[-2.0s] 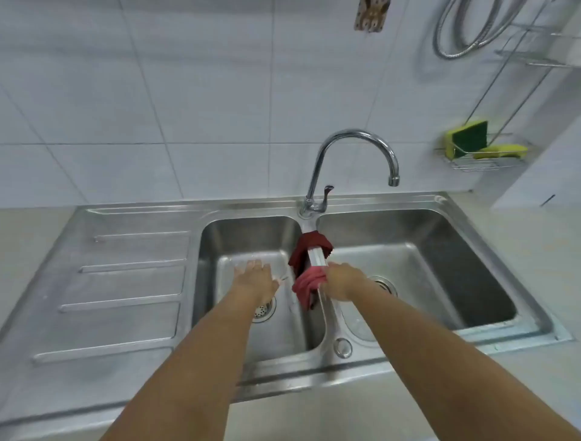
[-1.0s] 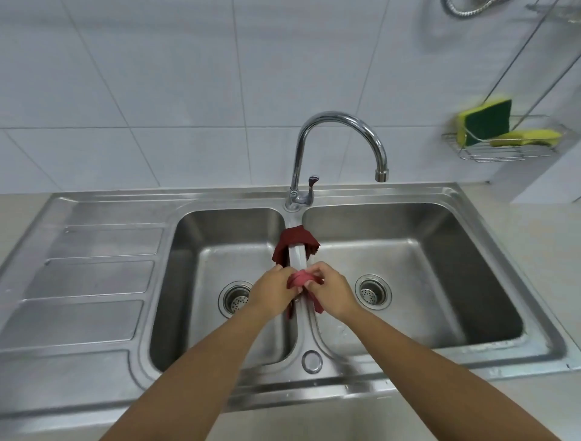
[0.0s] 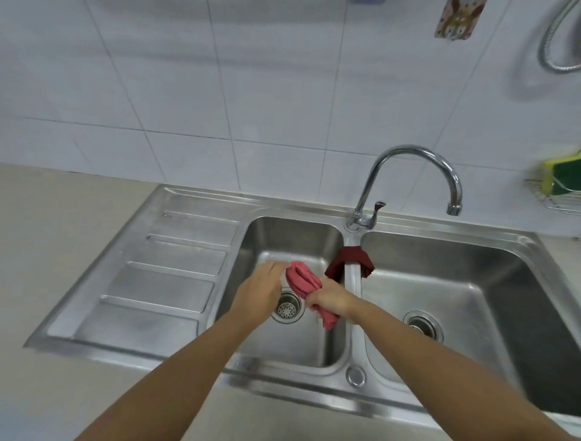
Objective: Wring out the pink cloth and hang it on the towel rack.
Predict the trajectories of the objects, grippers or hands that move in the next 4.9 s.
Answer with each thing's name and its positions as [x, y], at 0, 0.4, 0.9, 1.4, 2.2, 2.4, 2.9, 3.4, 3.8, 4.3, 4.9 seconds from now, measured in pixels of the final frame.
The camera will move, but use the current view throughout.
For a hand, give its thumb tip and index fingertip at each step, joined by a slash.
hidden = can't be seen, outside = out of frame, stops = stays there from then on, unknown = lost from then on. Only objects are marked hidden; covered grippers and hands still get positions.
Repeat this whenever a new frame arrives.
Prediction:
pink cloth: [307, 286] [299, 302] [292, 303] [286, 308] [294, 316] [294, 318] [294, 312] [285, 318] [287, 304] [291, 305] [284, 303]
left hand: [282, 282]/[289, 263] [286, 304]/[294, 276] [287, 302]/[280, 296] [283, 317]/[279, 312] [283, 315]/[283, 300] [273, 315]/[277, 305] [291, 316]/[280, 309] [285, 339]/[275, 334] [267, 311]/[274, 294] [284, 303]/[276, 304] [277, 305]/[269, 302]
right hand: [309, 306]/[306, 297] [292, 323]/[296, 320] [302, 306]/[301, 309] [296, 312]/[295, 305] [280, 324]/[285, 328] [280, 335]/[284, 331] [297, 312]/[307, 318] [294, 311]/[297, 310] [284, 326]/[291, 320] [300, 300]/[309, 307] [287, 313]/[292, 296]

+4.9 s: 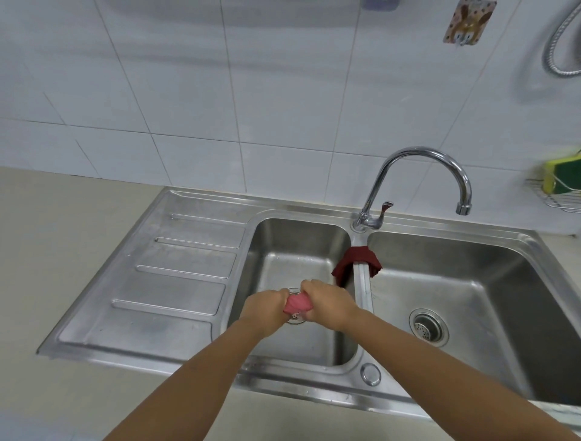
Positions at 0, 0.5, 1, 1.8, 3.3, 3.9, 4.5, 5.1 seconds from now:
pink cloth: [298, 304] [299, 300] [304, 291] [301, 306] [313, 309] [312, 304] [297, 278] [295, 250]
left hand: [291, 306]/[283, 303] [302, 307]/[294, 281] [300, 283]/[295, 289] [291, 286]/[282, 291] [272, 290]/[278, 292] [287, 289]/[279, 286] [255, 246]/[266, 245] [233, 204]/[243, 213]
right hand: [301, 314]/[305, 296] [308, 287]/[299, 285] [312, 280]/[308, 280] [315, 272]/[314, 275] [325, 271]/[325, 269] [332, 278]/[338, 274] [345, 248]/[332, 249] [341, 195]/[321, 197]

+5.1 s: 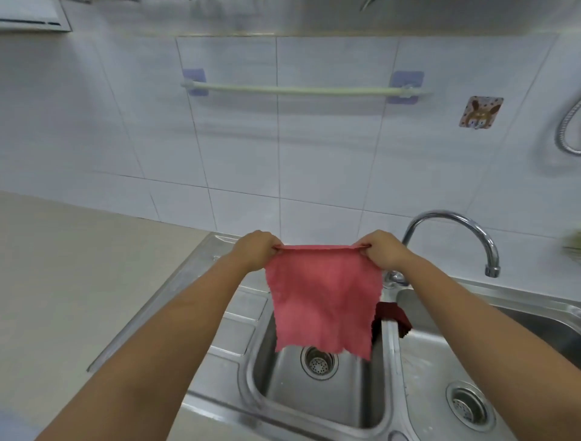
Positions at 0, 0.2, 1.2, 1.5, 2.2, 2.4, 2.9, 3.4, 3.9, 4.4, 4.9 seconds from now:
pink cloth: [324, 298] [324, 302] [285, 268] [285, 259] [259, 263] [256, 256] [266, 245] [263, 173] [255, 119] stops
left hand: [272, 251]/[279, 259] [272, 261]/[276, 272] [241, 235]/[253, 236] [234, 238]/[247, 240] [205, 232]/[222, 231] [203, 225]/[220, 225] [219, 200]/[216, 211] [220, 131]/[225, 140] [221, 80]/[221, 75] [231, 77]/[227, 84] [228, 77]/[223, 85]
right hand: [369, 250]/[351, 251] [367, 259]/[350, 259] [350, 238]/[331, 229] [346, 240]/[332, 232] [321, 229]/[307, 225] [310, 230]/[304, 228] [318, 211]/[311, 201] [312, 132]/[315, 120] [287, 76]/[292, 68] [283, 83]/[289, 94] [280, 88]/[292, 97]

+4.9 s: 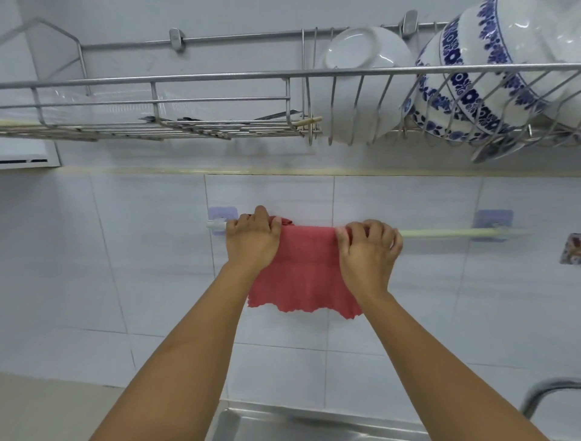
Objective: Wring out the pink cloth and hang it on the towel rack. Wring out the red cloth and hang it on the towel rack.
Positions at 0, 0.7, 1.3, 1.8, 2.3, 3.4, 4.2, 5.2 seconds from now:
pink cloth: [309, 269] [315, 263] [312, 261] [310, 257] [305, 256] [299, 253] [286, 249] [286, 249]
left hand: [273, 216]/[262, 222] [270, 217]/[263, 223] [278, 248]/[270, 229] [267, 234]/[256, 215] [255, 241]/[241, 217] [254, 245]/[238, 221] outside/[335, 434] outside
right hand: [343, 229]/[351, 234] [361, 228]/[366, 231] [351, 246]/[358, 232] [351, 232]/[359, 223] [351, 243]/[364, 220] [335, 246]/[355, 222] outside outside

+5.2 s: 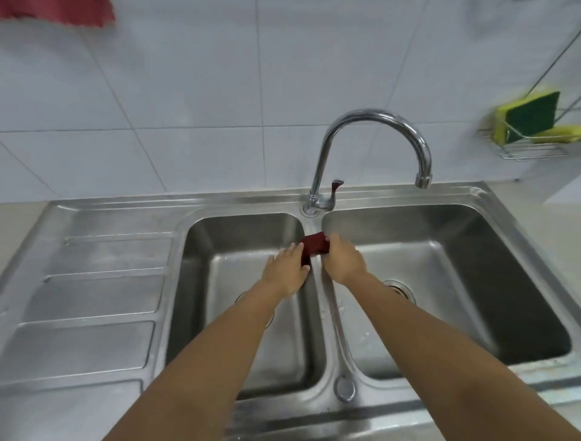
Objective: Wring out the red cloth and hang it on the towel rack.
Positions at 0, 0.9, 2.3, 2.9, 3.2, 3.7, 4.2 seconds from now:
dark red cloth: [314, 245] [319, 291] [262, 356] [244, 328] [241, 325] [244, 320] [252, 353]
left hand: [306, 264]/[299, 241] [306, 268]/[307, 266] [244, 334]/[256, 303] [238, 330]/[231, 336] [240, 337]/[233, 343] [230, 330]/[225, 305] [232, 334]/[235, 324]
right hand: [328, 254]/[328, 241] [319, 286]/[317, 261] [248, 374]/[262, 373] [254, 324]/[267, 323] [262, 314]/[262, 308] [242, 341]/[248, 334] [244, 378]/[254, 367]

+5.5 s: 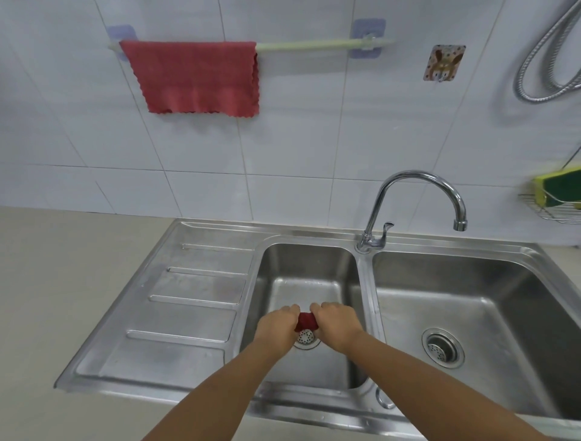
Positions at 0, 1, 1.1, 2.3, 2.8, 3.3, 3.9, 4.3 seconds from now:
dark red cloth: [307, 321] [308, 321] [306, 319] [311, 325] [310, 325] [314, 314] [319, 324] [286, 227]
left hand: [299, 324]/[294, 318] [307, 330]/[294, 322] [304, 326]/[290, 316] [296, 301]/[293, 317] [287, 296]/[288, 298] [294, 285]/[288, 289] [284, 301]/[274, 303] [230, 198]/[234, 169]
right hand: [317, 323]/[318, 315] [312, 327]/[319, 315] [314, 335]/[312, 316] [326, 292]/[313, 289] [340, 288]/[336, 290] [341, 282]/[353, 283] [360, 285]/[354, 284] [344, 184]/[327, 170]

